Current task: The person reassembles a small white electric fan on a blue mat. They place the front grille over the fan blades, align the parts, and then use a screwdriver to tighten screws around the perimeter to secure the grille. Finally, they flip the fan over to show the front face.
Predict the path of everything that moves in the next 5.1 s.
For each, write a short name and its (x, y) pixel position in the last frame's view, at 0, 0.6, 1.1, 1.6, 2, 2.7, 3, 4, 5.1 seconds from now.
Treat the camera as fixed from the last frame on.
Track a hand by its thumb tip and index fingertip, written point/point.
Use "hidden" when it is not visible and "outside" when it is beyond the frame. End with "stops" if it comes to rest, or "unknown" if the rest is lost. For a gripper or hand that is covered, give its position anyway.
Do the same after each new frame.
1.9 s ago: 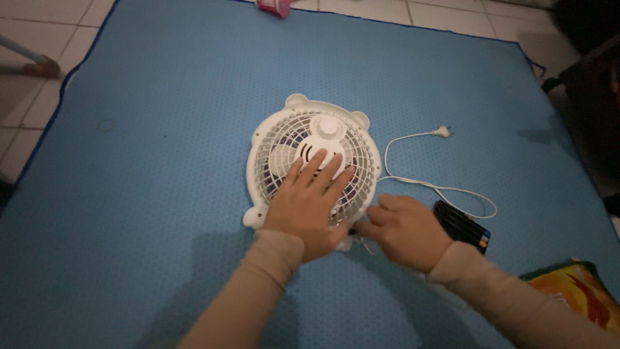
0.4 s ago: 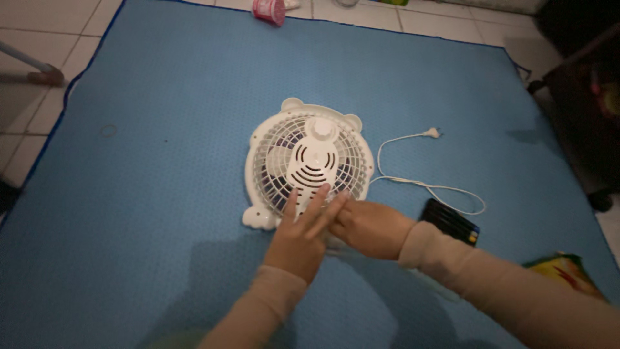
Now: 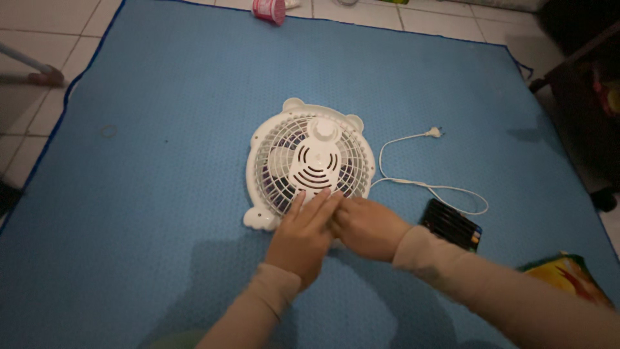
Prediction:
black screwdriver with red cap: hidden hidden hidden hidden hidden (340, 224) (336, 231) (360, 228) (361, 232)
left hand: (324, 232)/(331, 221) (328, 252)/(324, 253) (311, 252)/(310, 257) (314, 252)/(309, 260) (330, 240)/(326, 239) (331, 229)/(347, 205) (339, 236)/(344, 206) (349, 236)/(354, 229) (349, 228)/(358, 226)
right hand: (338, 230)/(333, 220) (339, 238)/(336, 232) (348, 239)/(346, 235) (338, 236)/(339, 232) (336, 242)/(334, 235) (344, 239)/(340, 230) (344, 237)/(332, 222) (348, 234)/(347, 216) (347, 230)/(345, 228)

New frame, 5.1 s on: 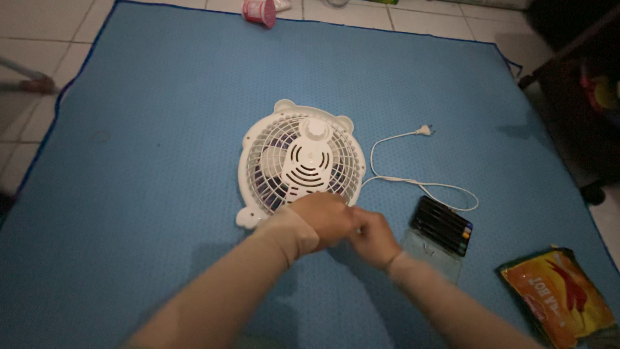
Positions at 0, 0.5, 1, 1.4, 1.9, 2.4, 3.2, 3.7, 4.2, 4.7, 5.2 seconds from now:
black screwdriver with red cap: (356, 230) (349, 226) (360, 200) (440, 158) (423, 231) (404, 224) (401, 227) (391, 227) (393, 227) (394, 219) (392, 215)
left hand: (343, 225)/(352, 224) (293, 228)/(352, 161) (320, 206)/(341, 129) (355, 175)/(297, 125) (372, 172)/(350, 124) (374, 175)/(342, 131) (363, 225)/(361, 226) (364, 212)/(364, 206) (360, 211)/(365, 210) (366, 209)/(367, 203) (362, 215)/(358, 211)
right hand: (343, 228)/(341, 226) (335, 231)/(344, 226) (357, 201)/(353, 197) (423, 163)/(415, 162) (414, 233)/(409, 229) (399, 228)/(390, 220) (373, 221)/(371, 220) (368, 209)/(360, 199) (370, 208)/(363, 202) (374, 207)/(369, 208) (373, 214)/(367, 208)

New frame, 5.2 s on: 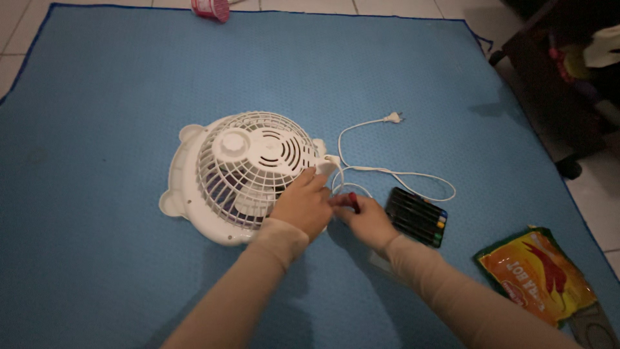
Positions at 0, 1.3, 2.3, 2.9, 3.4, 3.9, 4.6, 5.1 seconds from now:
small white electric fan: (248, 176) (245, 178) (229, 182) (234, 175) stops
black screwdriver with red cap: (356, 208) (337, 206) (315, 209) (326, 204) (329, 204) (336, 209) stops
left hand: (321, 213)/(318, 209) (305, 213)/(312, 199) (303, 228)/(307, 186) (320, 211)/(319, 200) (320, 209)/(320, 198) (314, 203)/(322, 193) (314, 208)/(326, 201) (317, 220)/(324, 204)
right hand: (335, 210)/(330, 203) (335, 200)/(334, 204) (312, 216)/(314, 206) (319, 214)/(317, 198) (320, 211)/(323, 200) (322, 212)/(319, 202) (321, 214)/(321, 204) (321, 222)/(319, 210)

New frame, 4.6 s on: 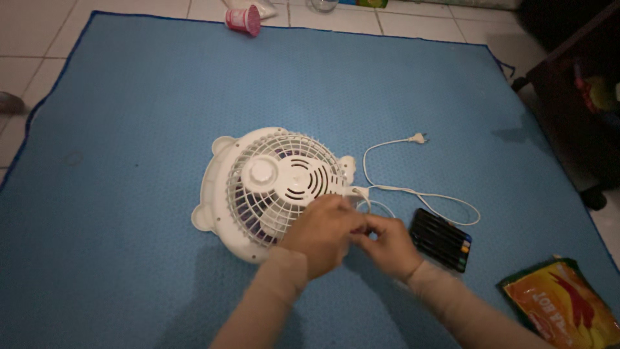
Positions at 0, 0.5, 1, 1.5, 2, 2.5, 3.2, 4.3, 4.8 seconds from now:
small white electric fan: (275, 194) (275, 196) (275, 195) (275, 194) (275, 194) (274, 194) (274, 194) (284, 199) (288, 202)
black screwdriver with red cap: (362, 234) (365, 236) (365, 239) (365, 234) (364, 235) (368, 236) (360, 229) (437, 269) (427, 259)
left hand: (349, 234)/(363, 228) (352, 245)/(361, 230) (357, 246)/(361, 235) (355, 243)/(356, 230) (355, 246)/(366, 225) (348, 237)/(373, 230) (346, 243)/(362, 222) (356, 222)/(344, 153) (325, 228)/(322, 193)
right hand: (350, 237)/(350, 227) (350, 245)/(349, 233) (347, 245)/(353, 235) (351, 243)/(353, 232) (348, 241)/(347, 233) (351, 241)/(346, 236) (349, 238)/(350, 228) (433, 281)/(426, 270) (419, 273)/(413, 265)

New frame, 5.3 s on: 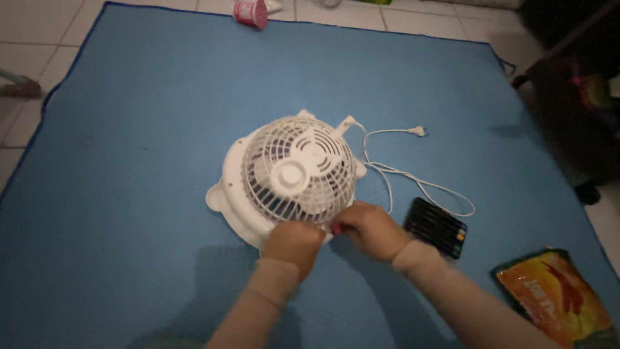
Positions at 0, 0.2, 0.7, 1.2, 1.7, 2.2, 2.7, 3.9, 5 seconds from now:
black screwdriver with red cap: (344, 228) (342, 232) (340, 230) (348, 224) (358, 214) (350, 222) (346, 225) (358, 226) (356, 227)
left hand: (310, 240)/(313, 243) (310, 239)/(316, 241) (310, 239)/(315, 240) (325, 228)/(336, 205) (312, 226)/(333, 206) (315, 227)/(335, 204) (324, 230)/(338, 208) (357, 232)/(363, 222) (349, 232)/(361, 222)
right hand: (342, 231)/(332, 224) (344, 233)/(334, 227) (341, 232)/(334, 230) (330, 233)/(340, 222) (353, 214)/(354, 217) (344, 228)/(343, 224) (336, 232)/(338, 222) (345, 227)/(344, 215) (347, 233)/(344, 226)

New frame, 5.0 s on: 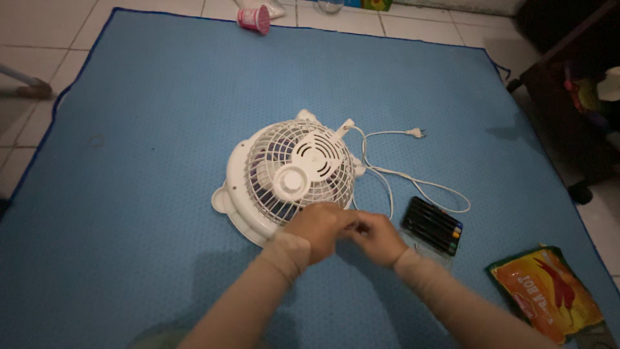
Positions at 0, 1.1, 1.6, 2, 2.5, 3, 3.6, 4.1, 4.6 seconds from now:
black screwdriver with red cap: (356, 228) (356, 230) (351, 232) (358, 227) (348, 229) (344, 225) (354, 232) (355, 234) (343, 224)
left hand: (347, 232)/(359, 223) (351, 230)/(365, 220) (344, 239)/(355, 223) (345, 248)/(361, 217) (345, 232)/(347, 223) (344, 217)/(350, 198) (347, 234)/(363, 224) (346, 234)/(359, 225) (276, 227)/(306, 147)
right hand: (346, 234)/(343, 227) (342, 232)/(340, 221) (339, 240)/(340, 229) (342, 231)/(342, 222) (338, 237)/(341, 227) (339, 233)/(336, 225) (339, 236)/(339, 223) (341, 233)/(338, 224) (332, 230)/(342, 223)

